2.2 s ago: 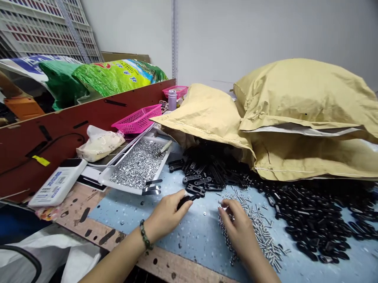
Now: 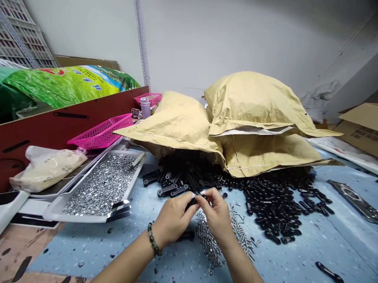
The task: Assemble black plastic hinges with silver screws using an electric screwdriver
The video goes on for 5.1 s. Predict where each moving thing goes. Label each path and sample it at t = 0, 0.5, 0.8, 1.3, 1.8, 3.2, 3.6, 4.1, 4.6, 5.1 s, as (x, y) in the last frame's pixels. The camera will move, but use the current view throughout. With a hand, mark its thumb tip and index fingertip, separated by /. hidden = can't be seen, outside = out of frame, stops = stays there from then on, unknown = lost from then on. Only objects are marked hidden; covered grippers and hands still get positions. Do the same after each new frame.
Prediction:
black plastic hinge: (193, 201) (179, 203) (189, 215) (189, 214) (182, 228) stops
black plastic hinge: hidden hidden hidden hidden (188, 196) (192, 204) (192, 207) (188, 205) (184, 212) (183, 222)
left hand: (197, 201)/(191, 209) (182, 205)/(183, 206) (186, 213)/(188, 215) (189, 214)/(192, 215) (181, 216)/(188, 209) (198, 208)/(195, 209) (192, 206)/(186, 214) (189, 207)/(191, 207) (182, 207)/(186, 211) (197, 200)/(202, 196)
right hand: (201, 195)/(202, 198) (196, 210)/(196, 199) (198, 219)/(195, 210) (200, 219)/(196, 217) (195, 197)/(189, 192) (200, 201)/(202, 202) (201, 205)/(200, 203) (199, 214)/(198, 206) (195, 215)/(190, 214) (208, 200)/(204, 196)

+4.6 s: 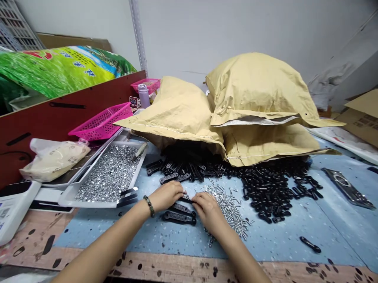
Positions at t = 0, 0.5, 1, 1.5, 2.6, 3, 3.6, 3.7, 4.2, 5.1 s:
black plastic hinge: (186, 199) (184, 210) stops
black plastic hinge: hidden (203, 187) (197, 179) (196, 188) (191, 196) (191, 200) (189, 201) (190, 199) (187, 204) (187, 209)
left hand: (184, 194)/(187, 197) (198, 188)/(203, 184) (202, 182)/(199, 181) (200, 192)/(196, 192) (191, 194)/(191, 198) (191, 195)/(193, 196) (190, 196)/(192, 197) (189, 195)/(191, 197) (184, 199)/(187, 202) (203, 186)/(203, 188)
right hand: (196, 201)/(192, 200) (208, 187)/(205, 184) (224, 177)/(220, 170) (201, 190)/(203, 189) (200, 200)/(195, 198) (200, 202)/(196, 201) (198, 203)/(195, 204) (198, 202)/(195, 202) (211, 191)/(203, 184) (213, 182)/(212, 176)

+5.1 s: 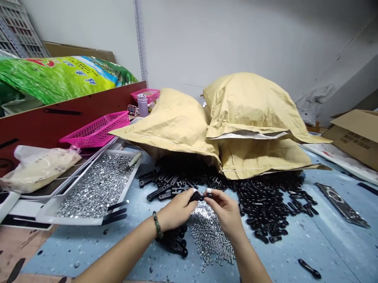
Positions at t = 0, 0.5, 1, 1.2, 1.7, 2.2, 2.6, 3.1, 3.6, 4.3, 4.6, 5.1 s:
black plastic hinge: (197, 197) (191, 204) (184, 206) (185, 213) (180, 215) (185, 223) stops
left hand: (198, 201)/(197, 203) (191, 205)/(187, 208) (184, 207)/(183, 208) (183, 212)/(184, 213) (180, 210)/(181, 214) (187, 204)/(192, 208) (195, 202)/(200, 203) (180, 215)/(181, 221) (178, 214)/(179, 219) (180, 215)/(180, 222) stops
right hand: (207, 197)/(207, 191) (198, 204)/(196, 197) (196, 214)/(195, 213) (194, 217)/(190, 215) (190, 218)/(185, 218) (220, 204)/(218, 201) (216, 200)/(213, 201) (198, 210)/(196, 210) (181, 224)/(178, 230) (204, 197)/(200, 195) (202, 193)/(198, 192) (207, 199)/(201, 198)

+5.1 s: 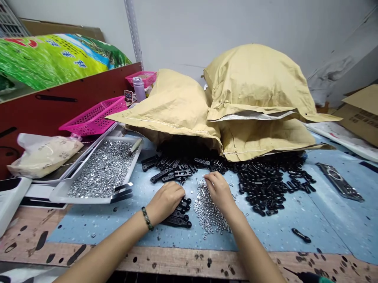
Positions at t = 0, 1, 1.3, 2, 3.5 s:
green electric screwdriver: (313, 278) hidden hidden hidden (296, 235)
left hand: (182, 194)/(182, 200) (170, 189)/(175, 190) (174, 215)/(180, 219) (178, 213)/(183, 214) (178, 226)/(178, 193)
right hand: (207, 179)/(202, 178) (179, 206)/(175, 211) (205, 200)/(202, 194) (205, 199)/(203, 204) (258, 235)/(267, 220)

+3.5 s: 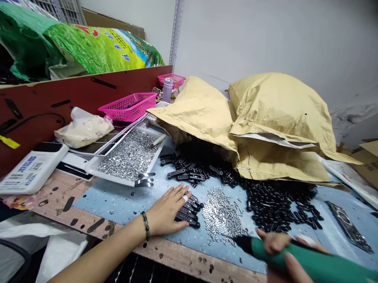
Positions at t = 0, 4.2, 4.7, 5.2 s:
green electric screwdriver: (307, 261) (255, 230) hidden hidden
left hand: (187, 224)/(193, 193) (191, 226)/(193, 197) (192, 229)/(194, 200) (190, 243)/(192, 207)
right hand: (285, 245)/(294, 235) (204, 216)/(206, 212) unknown

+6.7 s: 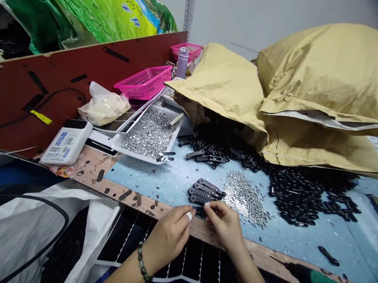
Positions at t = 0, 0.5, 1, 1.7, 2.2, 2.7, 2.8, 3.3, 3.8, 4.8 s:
black plastic hinge: (200, 212) (200, 212) (195, 210) (195, 210) (195, 210) (201, 210) (202, 211) (205, 227) stops
left hand: (188, 222)/(200, 211) (185, 223)/(201, 211) (178, 210)/(182, 201) (174, 181)/(178, 183) (183, 220)/(195, 211) (184, 222)/(195, 215) (187, 222)/(199, 212) (190, 209)/(200, 191) (184, 202)/(198, 192) (189, 200)/(199, 192)
right hand: (205, 205)/(205, 209) (205, 207)/(213, 209) (214, 184)/(215, 186) (185, 192)/(185, 183) (208, 195)/(208, 192) (206, 194)/(207, 192) (206, 195)/(208, 193) (207, 199)/(205, 201) (202, 188)/(202, 190) (214, 206)/(219, 204)

